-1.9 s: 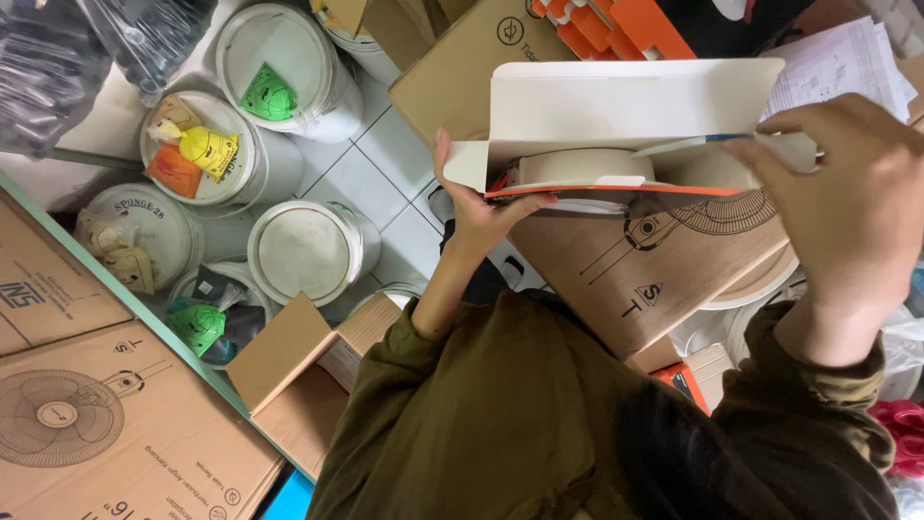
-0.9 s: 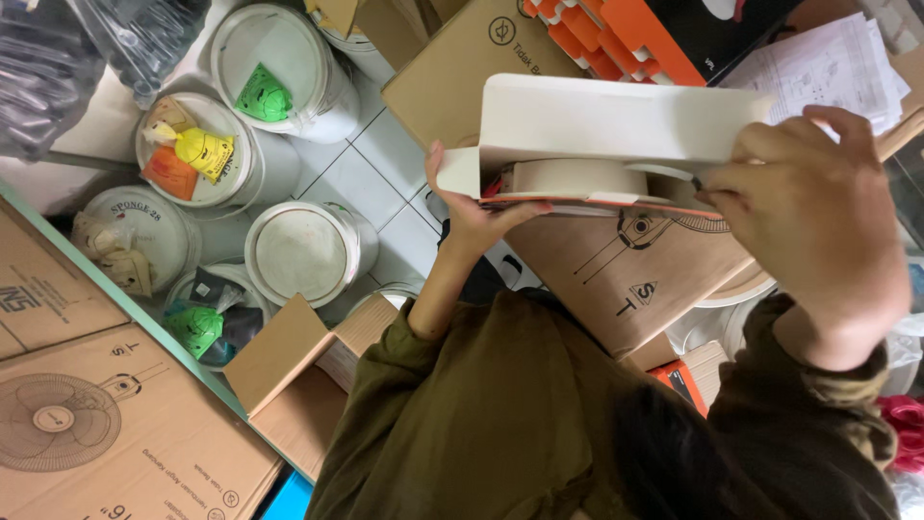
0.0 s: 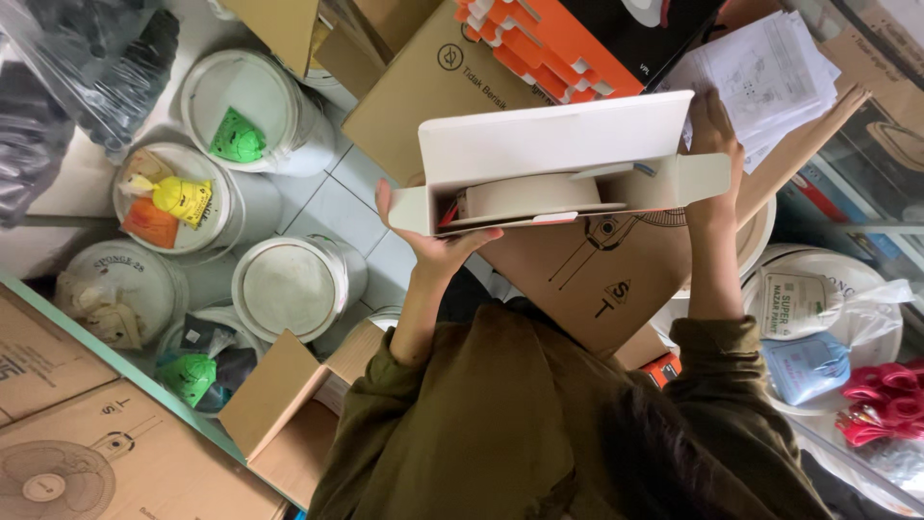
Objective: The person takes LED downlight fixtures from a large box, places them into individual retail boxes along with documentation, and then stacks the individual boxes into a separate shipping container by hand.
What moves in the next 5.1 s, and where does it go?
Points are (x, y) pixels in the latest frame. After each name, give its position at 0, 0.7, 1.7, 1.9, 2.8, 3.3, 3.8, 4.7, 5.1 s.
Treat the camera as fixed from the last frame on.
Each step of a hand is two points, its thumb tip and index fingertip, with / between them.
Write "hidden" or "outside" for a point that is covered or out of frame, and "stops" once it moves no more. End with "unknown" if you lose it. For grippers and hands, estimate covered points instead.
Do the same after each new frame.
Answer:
white instruction sheet: (751, 79) (768, 96) (733, 114) (724, 117) (721, 123) (719, 126) (724, 124) (857, 130) (695, 222)
left hand: (496, 238)/(384, 185) (494, 242)/(381, 196) (485, 233)/(380, 193) (487, 236)/(377, 194) (492, 236)/(383, 190) (490, 237)/(383, 191) (492, 240)/(384, 192) (501, 255)/(394, 199) (508, 266)/(407, 203)
right hand: (686, 129)/(698, 94) (719, 147)/(719, 131) (695, 183)/(697, 187) (688, 185)/(697, 190) (652, 185)/(660, 171) (653, 164)/(658, 158) (650, 154)/(656, 144) (803, 169)/(801, 168) (766, 175)/(771, 173)

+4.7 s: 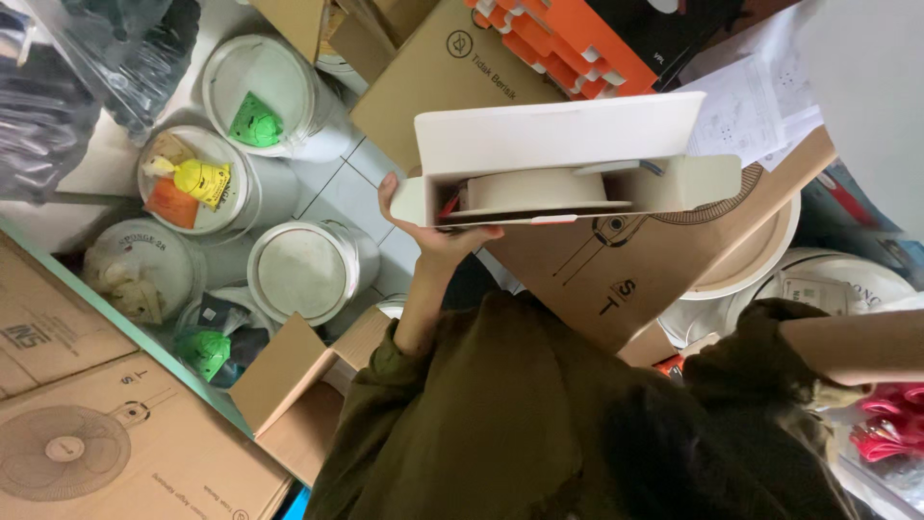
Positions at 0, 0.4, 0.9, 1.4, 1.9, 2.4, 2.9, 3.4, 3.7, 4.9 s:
orange and black LED downlight retail box: (556, 173) (564, 174) (574, 162) (573, 157) (572, 158) (575, 168) (570, 177) (558, 177) (559, 194) (550, 165)
white round LED downlight with cable: (537, 192) (531, 191) (507, 196) (490, 201) (489, 201) (536, 193) (540, 198) (533, 201) hidden hidden
white instruction sheet: (873, 101) (703, 202) (685, 178) (662, 178) (645, 166) (601, 195) (569, 219) hidden hidden hidden
left hand: (498, 238)/(390, 180) (505, 249)/(402, 184) (518, 245)/(422, 183) (514, 246)/(420, 184) (515, 242)/(418, 183) (513, 237)/(409, 175) (509, 237)/(451, 173) (484, 272)/(455, 207) (460, 226)/(459, 202) (457, 200)/(452, 182)
right hand: (816, 147)/(814, 146) (776, 153)/(781, 152) (773, 153)/(785, 150) (769, 146)/(790, 139) (755, 133)/(785, 122) (628, 197)/(661, 155) (721, 184)/(727, 134) (707, 162)/(674, 118) (655, 185)/(668, 181) (599, 197)/(600, 181)

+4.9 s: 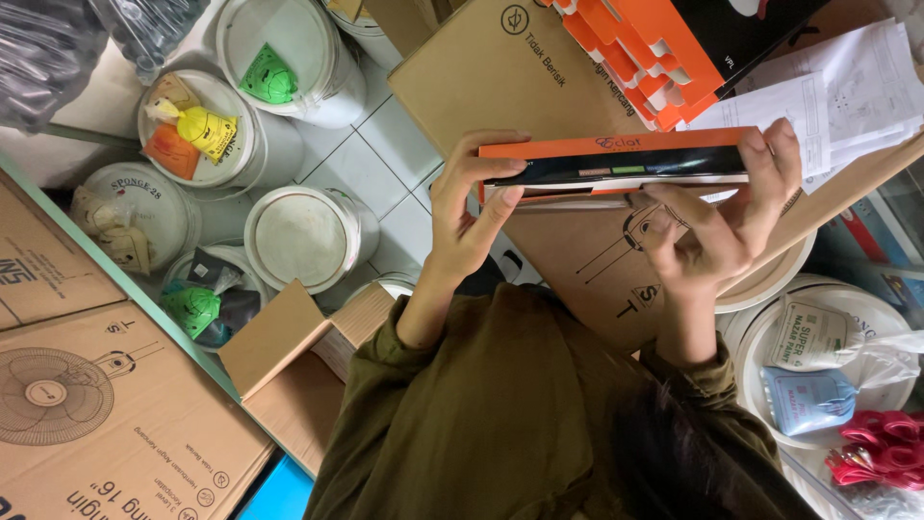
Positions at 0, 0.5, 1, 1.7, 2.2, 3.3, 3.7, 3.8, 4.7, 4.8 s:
orange and black LED downlight retail box: (618, 165) (617, 166) (613, 174) (608, 177) (610, 172) (606, 166) (606, 164) (608, 164) (584, 188) (581, 191)
left hand: (518, 187)/(516, 167) (512, 192)/(522, 183) (522, 210)/(511, 195) (514, 211)/(502, 197) (516, 196)/(505, 160) (515, 196)/(502, 162) (516, 199)/(504, 157) (514, 201)/(489, 136) (499, 211)/(481, 165) (493, 208)/(478, 161)
right hand: (657, 205)/(658, 189) (630, 208)/(655, 208) (655, 205)/(689, 177) (678, 209)/(695, 192) (636, 211)/(674, 189) (603, 184)/(631, 148) (596, 191)/(628, 149) (609, 197)/(668, 142) (628, 227)/(687, 176) (619, 234)/(681, 189)

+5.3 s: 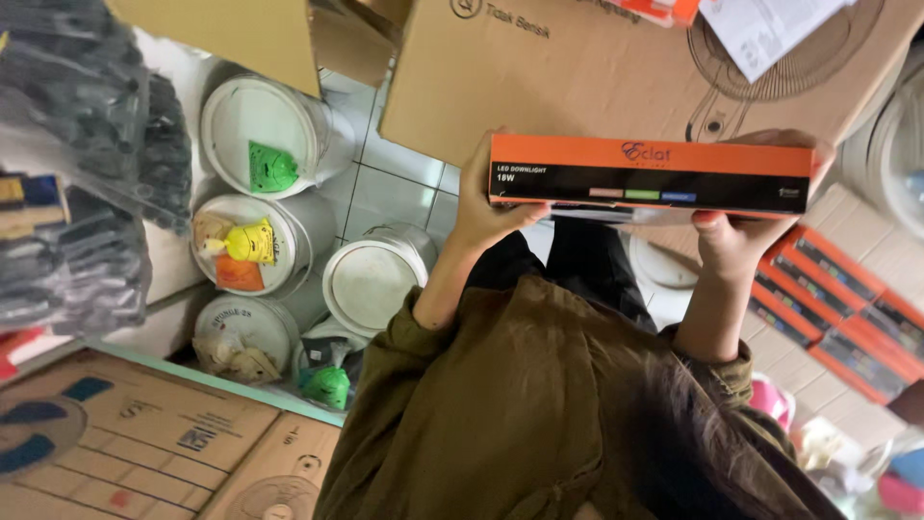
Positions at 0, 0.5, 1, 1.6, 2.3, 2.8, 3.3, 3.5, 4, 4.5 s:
orange and black LED downlight retail box: (650, 176) (630, 195) (622, 215) (734, 289) (847, 315) (794, 315) (598, 216) (525, 142) outside outside
cardboard box of white downlights: (303, 29) (303, 29) (303, 29) (303, 29) (303, 29) (303, 29) (303, 29) (303, 29) outside outside
left hand: (548, 208)/(525, 150) (509, 225)/(494, 151) (511, 234)/(500, 167) (656, 293)/(634, 226) (817, 260)/(796, 229) (786, 289)/(765, 225) (482, 193)/(501, 143) (388, 167)/(407, 128) outside outside
right hand: (693, 220)/(773, 147) (666, 248)/(746, 182) (684, 282)/(758, 199) (845, 364)/(911, 281) outside outside (755, 212)/(754, 150) (640, 94)/(639, 45) outside outside

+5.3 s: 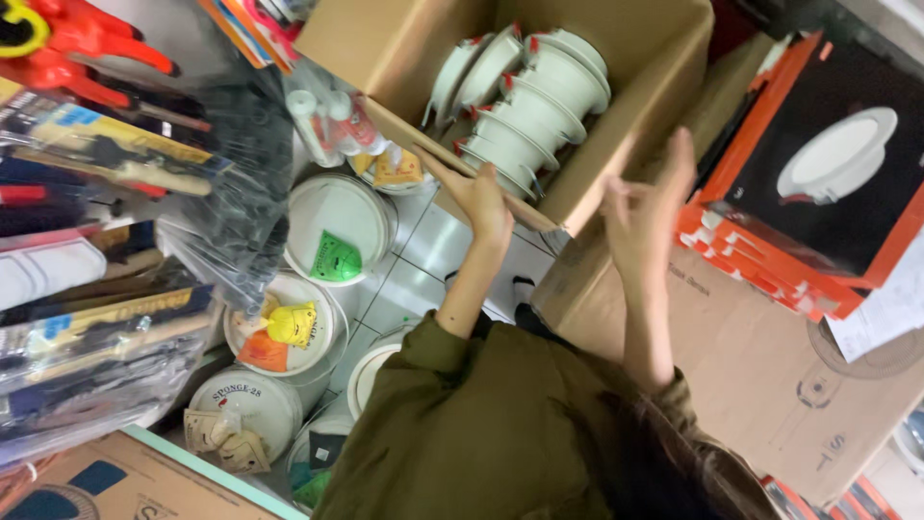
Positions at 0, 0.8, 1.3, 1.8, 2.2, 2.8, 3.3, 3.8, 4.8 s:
cardboard box of white downlights: (520, 101) (500, 161) (360, 286) (267, 358) (214, 411) (115, 454) (205, 447) stops
empty open cardboard box: hidden hidden hidden (386, 192) (386, 192) (386, 192) (386, 192) (386, 192) (401, 162)
left hand: (492, 168)/(415, 149) (440, 265)/(353, 215) (339, 392)/(252, 365) (266, 471)/(183, 469) (231, 500)/(159, 512) (151, 511)/outside (157, 422)/(100, 442) (299, 305)/(261, 280) (364, 191)/(354, 190)
right hand: (620, 183)/(704, 152) (589, 243)/(594, 210) (466, 342)/(473, 299) (393, 371)/(392, 327) (326, 406)/(329, 362) (181, 460)/(185, 428) (216, 388)/(249, 343) (324, 332)/(343, 281) (417, 205)/(448, 204)

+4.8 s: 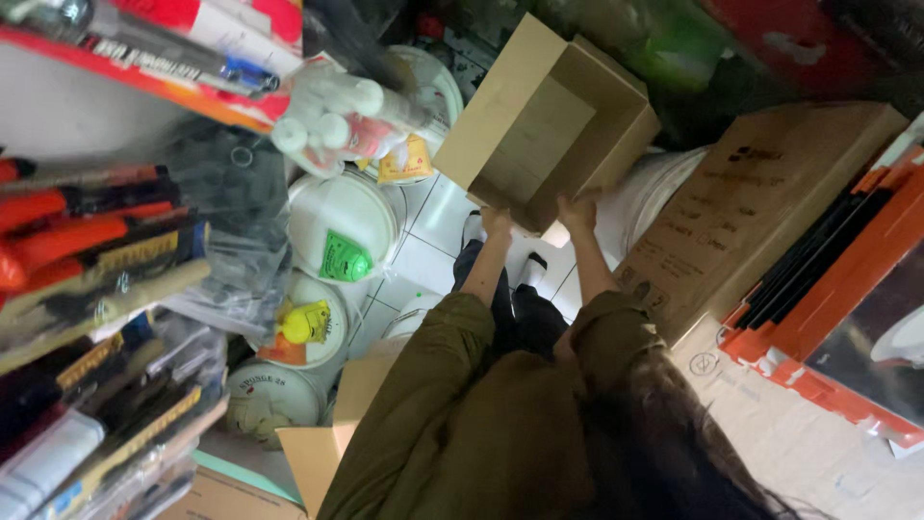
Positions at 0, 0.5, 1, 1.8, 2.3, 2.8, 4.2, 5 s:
orange and black LED downlight retail box: (873, 318) (873, 318) (873, 318) (873, 318) (873, 318) (873, 318) (873, 318) outside
empty open cardboard box: (549, 130) (511, 137) (481, 207) outside outside outside outside outside
left hand: (513, 172)/(493, 166) (436, 188)/(432, 184) (336, 211)/(311, 188) outside outside unknown
right hand: (552, 182)/(584, 180) (589, 139)/(662, 120) (647, 162)/(674, 130) outside outside outside outside outside

